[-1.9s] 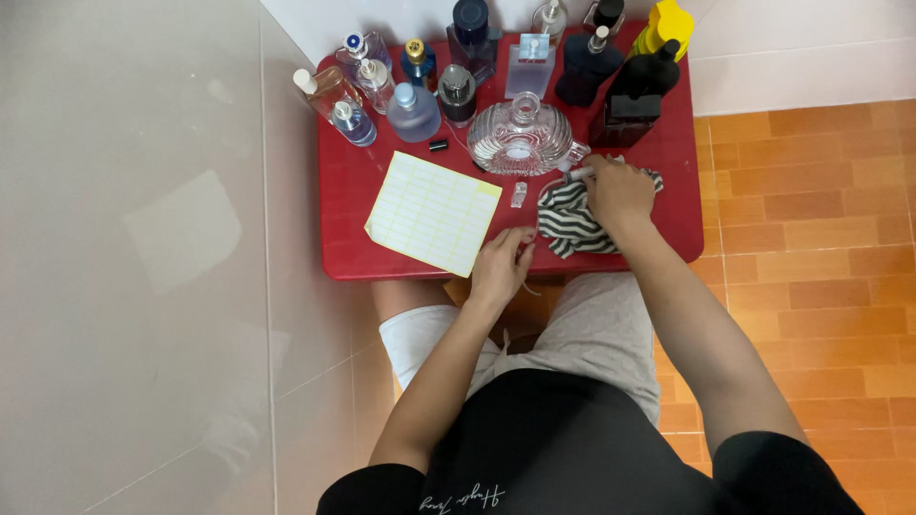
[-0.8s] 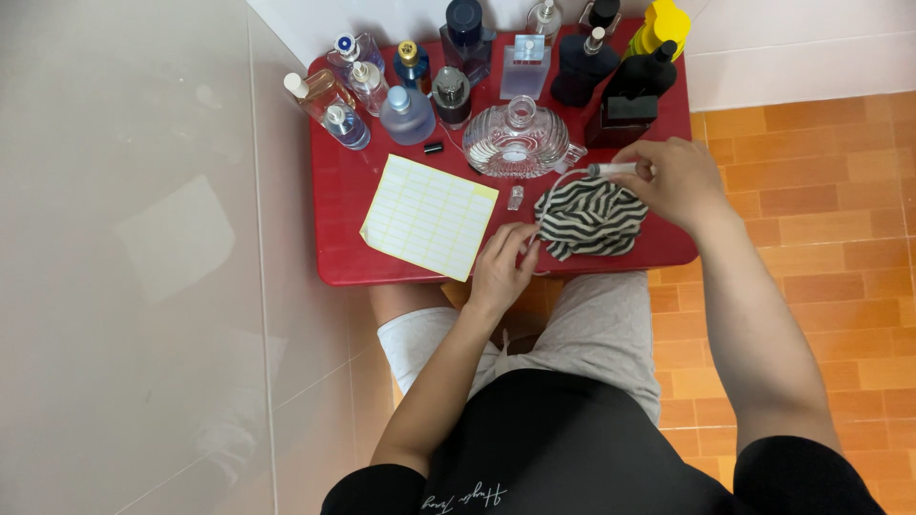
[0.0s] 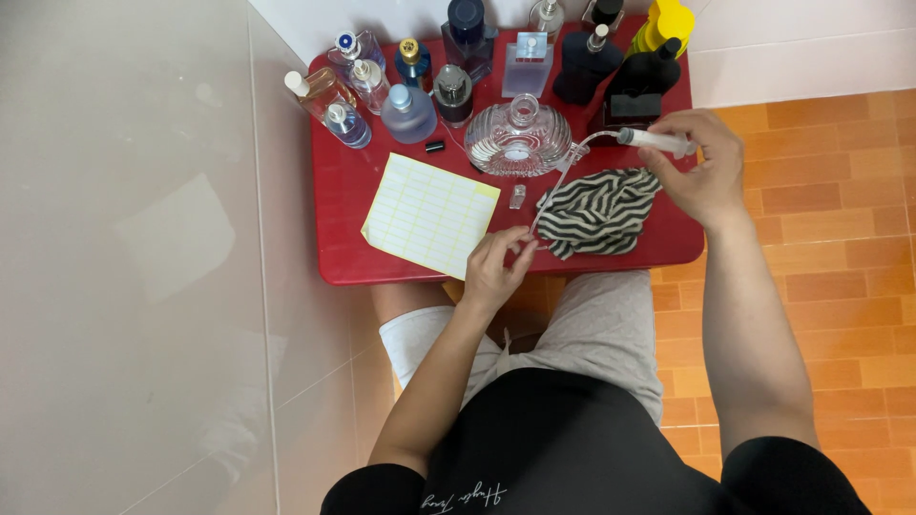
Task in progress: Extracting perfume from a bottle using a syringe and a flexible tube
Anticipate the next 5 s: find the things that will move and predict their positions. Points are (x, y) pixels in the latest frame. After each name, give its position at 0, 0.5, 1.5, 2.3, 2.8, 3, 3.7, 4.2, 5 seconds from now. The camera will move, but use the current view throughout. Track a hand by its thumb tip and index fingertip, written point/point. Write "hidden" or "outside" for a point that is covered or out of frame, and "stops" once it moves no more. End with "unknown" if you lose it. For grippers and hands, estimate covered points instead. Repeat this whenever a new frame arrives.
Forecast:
plastic syringe with flexible tube: (651, 140) (647, 143) (720, 128) (695, 118) (639, 111) (623, 106) (598, 103) (598, 86) (584, 78)
left hand: (534, 243)/(527, 231) (529, 234)/(525, 225) (516, 97)/(527, 86) (529, 106)/(531, 93) (526, 93)/(543, 72) (552, 114)/(565, 73) (555, 116)/(562, 85) (541, 112)/(553, 96) (520, 118)/(534, 78)
right hand: (643, 145)/(652, 132) (634, 147)/(647, 130) (712, 128)/(726, 120) (680, 119)/(697, 111) (620, 117)/(634, 95) (606, 112)/(616, 93) (582, 111)/(594, 88) (620, 72)/(594, 67) (590, 71)/(576, 56)

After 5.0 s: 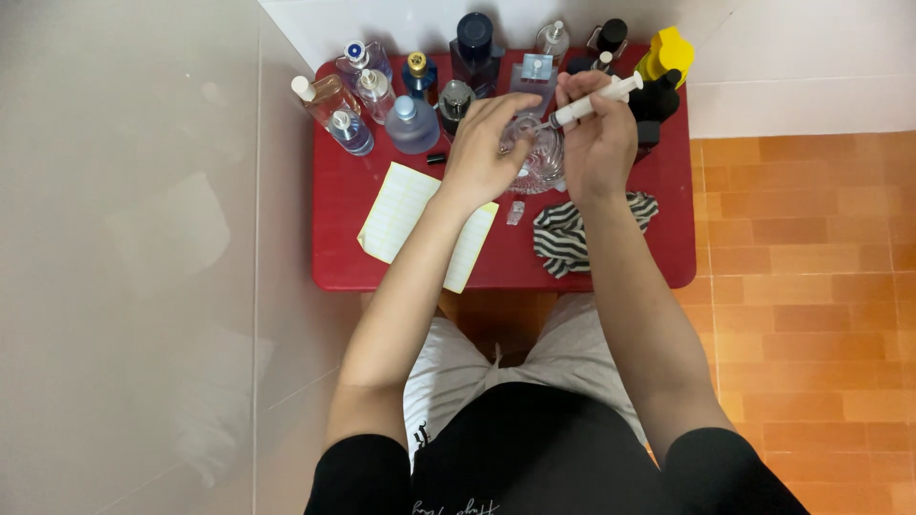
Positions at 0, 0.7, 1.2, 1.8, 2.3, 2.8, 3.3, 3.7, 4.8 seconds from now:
left hand: (524, 138)/(539, 101) (563, 134)/(563, 104) (561, 131)/(561, 105) (562, 132)/(561, 106) (563, 132)/(560, 108) (561, 127)/(560, 106) (562, 130)/(561, 108) (561, 131)/(560, 109) (559, 134)/(564, 118)
right hand: (595, 98)/(581, 83) (590, 97)/(577, 70) (620, 107)/(610, 87) (629, 102)/(615, 91) (629, 105)/(616, 99) (628, 102)/(619, 88) (628, 103)/(625, 88) (630, 109)/(627, 94) (626, 106)/(620, 102)

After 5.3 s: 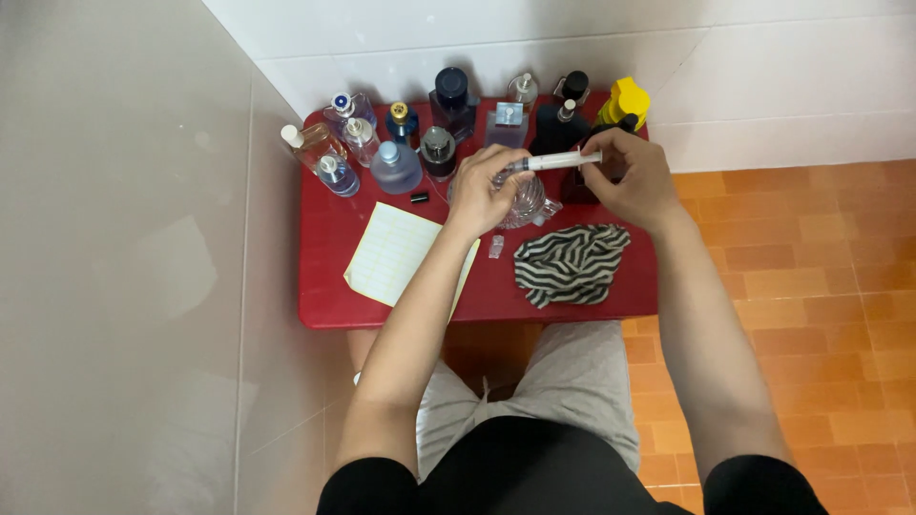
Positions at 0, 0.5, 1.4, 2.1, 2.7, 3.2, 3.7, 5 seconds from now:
right hand: (583, 166)/(583, 152) (587, 164)/(584, 161) (587, 168)/(601, 167) (586, 166)/(602, 170) (590, 167)/(608, 168) (586, 165)/(617, 166) (584, 164)/(620, 168) (592, 144)/(580, 142)

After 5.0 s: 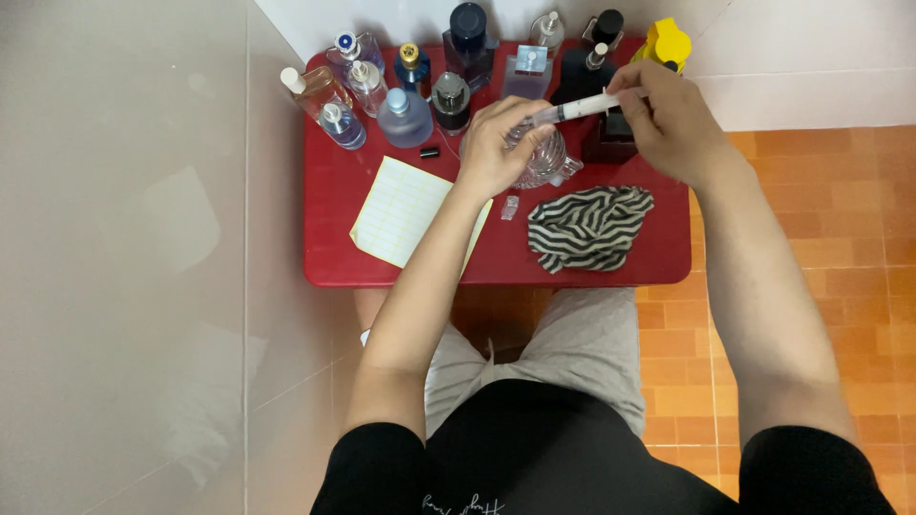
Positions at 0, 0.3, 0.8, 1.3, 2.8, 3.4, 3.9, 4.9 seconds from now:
right hand: (623, 95)/(610, 92) (615, 106)/(614, 103) (610, 120)/(635, 116) (614, 125)/(632, 125) (613, 123)/(641, 130) (609, 122)/(647, 125) (608, 124)/(657, 124) (602, 138)/(611, 93)

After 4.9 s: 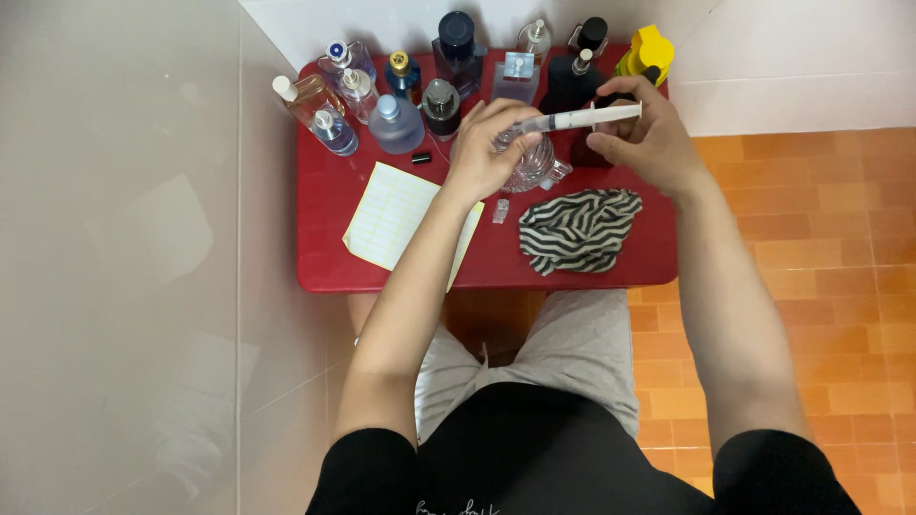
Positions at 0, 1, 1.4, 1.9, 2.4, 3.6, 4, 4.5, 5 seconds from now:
plastic syringe with flexible tube: (565, 120) (632, 83) (648, 82) (656, 89) (689, 101) (684, 140) (684, 142) (671, 145) (660, 157)
left hand: (539, 135)/(542, 116) (520, 123)/(524, 111) (518, 124)/(521, 112) (508, 109)/(512, 104) (508, 112)/(515, 93) (492, 130)/(515, 115) (496, 106)/(503, 101) (494, 109)/(499, 98) (505, 154)/(507, 136)
right hand: (590, 140)/(597, 97) (632, 80)/(613, 68) (655, 82)/(638, 66) (665, 91)/(650, 72) (698, 101)/(680, 82) (698, 138)/(674, 126) (698, 140)/(675, 128) (681, 142)/(665, 131) (672, 155)/(656, 145)

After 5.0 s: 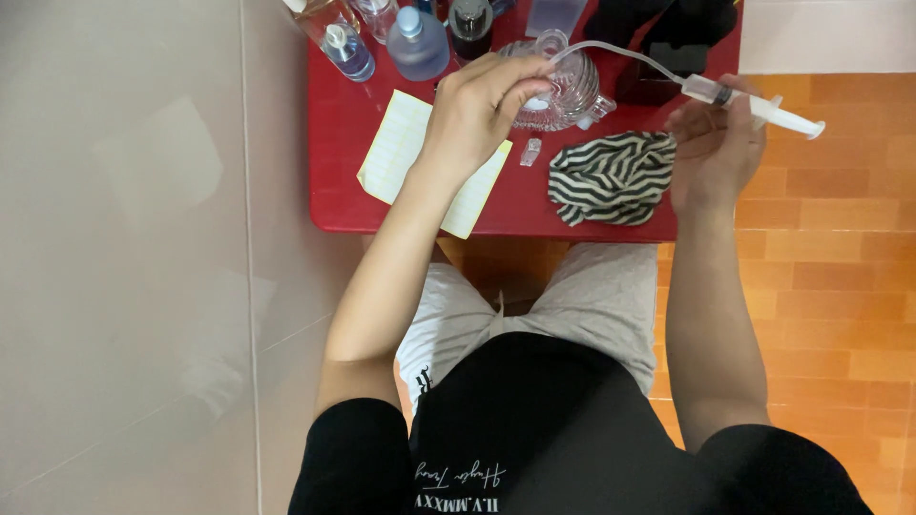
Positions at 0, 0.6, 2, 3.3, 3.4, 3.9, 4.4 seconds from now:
plastic syringe with flexible tube: (731, 97) (728, 106) (722, 111) (743, 123) (748, 121) (788, 99) (783, 91)
small clear glass vial: (531, 152) (531, 152) hidden (532, 156) (533, 155) (517, 133) (522, 113)
left hand: (546, 88)/(549, 64) (543, 128)/(544, 110) (558, 136)/(545, 130) (537, 164)/(536, 146) (537, 154)/(542, 142) (517, 107)/(523, 53) (520, 85)/(530, 44)
right hand: (743, 96)/(724, 83) (736, 106)/(719, 90) (731, 109)/(712, 95) (755, 118)/(739, 106) (757, 119)/(745, 109) (789, 106)/(806, 105) (915, 116)/(809, 91)

